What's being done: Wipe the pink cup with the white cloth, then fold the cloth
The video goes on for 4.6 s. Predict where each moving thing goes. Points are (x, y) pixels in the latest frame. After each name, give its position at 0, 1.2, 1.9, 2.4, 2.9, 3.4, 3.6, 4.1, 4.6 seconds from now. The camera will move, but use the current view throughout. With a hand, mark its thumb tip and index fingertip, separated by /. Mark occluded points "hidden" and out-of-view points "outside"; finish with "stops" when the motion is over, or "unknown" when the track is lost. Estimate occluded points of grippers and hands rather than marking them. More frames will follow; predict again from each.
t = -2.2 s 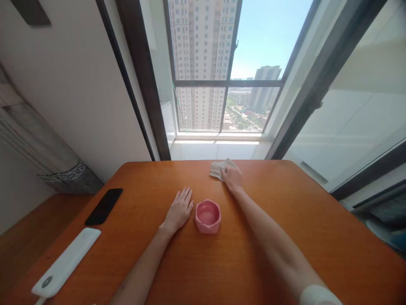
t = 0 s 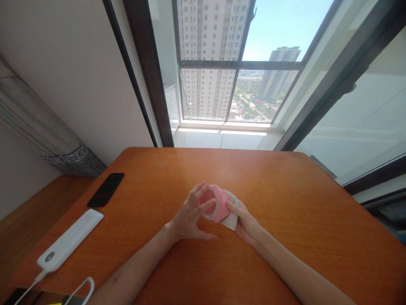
pink faceted cup: (214, 203) (205, 216) (207, 217) (205, 215) (216, 202) (216, 208) (216, 209) (215, 212) (208, 211)
white cloth: (231, 212) (224, 228) (228, 229) (223, 233) (236, 215) (235, 217) (236, 217) (234, 216) (217, 228)
left hand: (215, 240)/(216, 202) (200, 256)/(197, 201) (201, 276)/(199, 220) (195, 244)/(201, 196) (120, 185)/(92, 174) (120, 182)/(97, 173) (117, 182)/(96, 173) (223, 243)/(224, 207) (202, 204)/(211, 191)
right hand: (225, 204)/(215, 196) (209, 236)/(214, 240) (210, 237)/(209, 233) (212, 237)/(216, 244) (227, 207)/(222, 198) (227, 208)/(221, 202) (226, 209)/(220, 203) (227, 209)/(219, 201) (210, 236)/(210, 236)

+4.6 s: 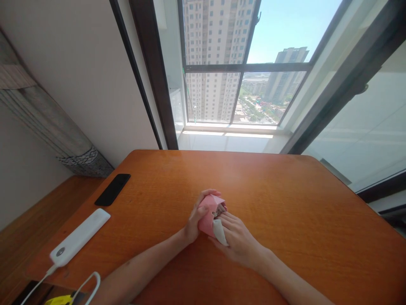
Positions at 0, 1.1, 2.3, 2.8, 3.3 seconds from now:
pink faceted cup: (211, 214) (211, 223) hidden (213, 223) hidden
white cloth: (219, 231) (222, 243) (231, 237) (230, 240) (227, 241)
left hand: (204, 206)/(214, 194) (206, 245)/(209, 204) unknown
right hand: (212, 239)/(213, 239) (214, 245)/(214, 253) (214, 246)/(218, 246) (214, 245)/(218, 248) (211, 250)/(217, 252)

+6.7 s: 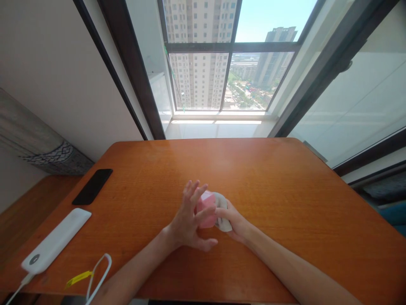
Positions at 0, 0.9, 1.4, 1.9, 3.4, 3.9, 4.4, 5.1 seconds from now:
pink faceted cup: (207, 209) (201, 204) (199, 207) (200, 208) (207, 200) (207, 201) (209, 197) (197, 212)
white cloth: (222, 213) (215, 219) (216, 220) (219, 218) (226, 210) (225, 210) (227, 209) (210, 231)
right hand: (210, 212)/(203, 201) (201, 236)/(206, 229) (200, 238)/(201, 225) (202, 235)/(201, 224) (210, 213)/(210, 205) (209, 213)/(209, 205) (213, 206)/(204, 195) (208, 235)/(204, 240)

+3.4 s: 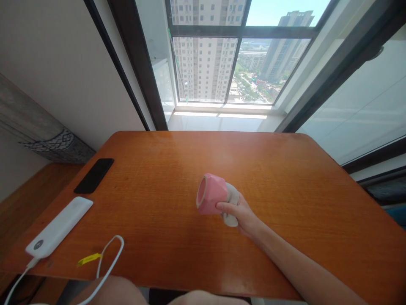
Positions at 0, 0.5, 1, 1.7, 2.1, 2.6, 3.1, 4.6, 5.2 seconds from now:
pink faceted cup: (211, 194) (211, 195) (213, 191) (201, 206) (201, 204) (208, 207) (204, 206) (204, 207) (206, 211)
white cloth: (231, 205) (230, 205) (232, 204) (213, 225) (220, 213) (229, 215) (219, 222) (221, 222) (230, 222)
right hand: (215, 207)/(214, 199) (214, 207)/(213, 199) (218, 200)/(208, 189) (211, 229)/(207, 234) (202, 226)/(206, 224) (221, 202)/(207, 196) (201, 228)/(207, 230) (205, 237)/(208, 230) (220, 212)/(205, 202)

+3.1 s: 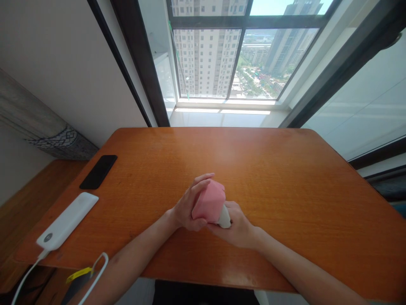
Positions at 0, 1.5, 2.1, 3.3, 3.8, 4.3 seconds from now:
pink faceted cup: (209, 202) (209, 202) (211, 206) hidden (205, 209) (203, 206)
white cloth: (225, 217) (226, 217) (236, 217) (210, 190) (214, 193) (215, 192)
left hand: (206, 235)/(208, 183) (209, 234)/(207, 184) (207, 249)/(208, 186) unknown
right hand: (206, 223)/(212, 225) (210, 232)/(213, 225) (226, 207)/(210, 197) (223, 206)/(210, 188) (210, 200)/(204, 182) (212, 199)/(204, 190)

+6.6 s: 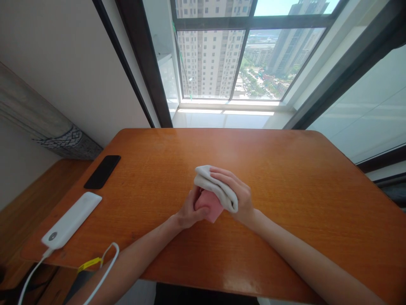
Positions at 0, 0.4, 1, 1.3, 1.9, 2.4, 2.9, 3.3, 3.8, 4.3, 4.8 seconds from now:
white cloth: (216, 187) (214, 194) (213, 195) (212, 196) (213, 194) (215, 192) (215, 193) (219, 185) (215, 190) (218, 186) (218, 185)
right hand: (216, 193)/(210, 176) (214, 199)/(208, 184) (212, 205)/(203, 191) (209, 211)/(204, 186) (214, 201)/(208, 183) (217, 199)/(211, 185) (217, 198)/(210, 185) (220, 190)/(214, 176) (217, 195)/(211, 181) (220, 192)/(214, 178) (219, 190)/(214, 175)

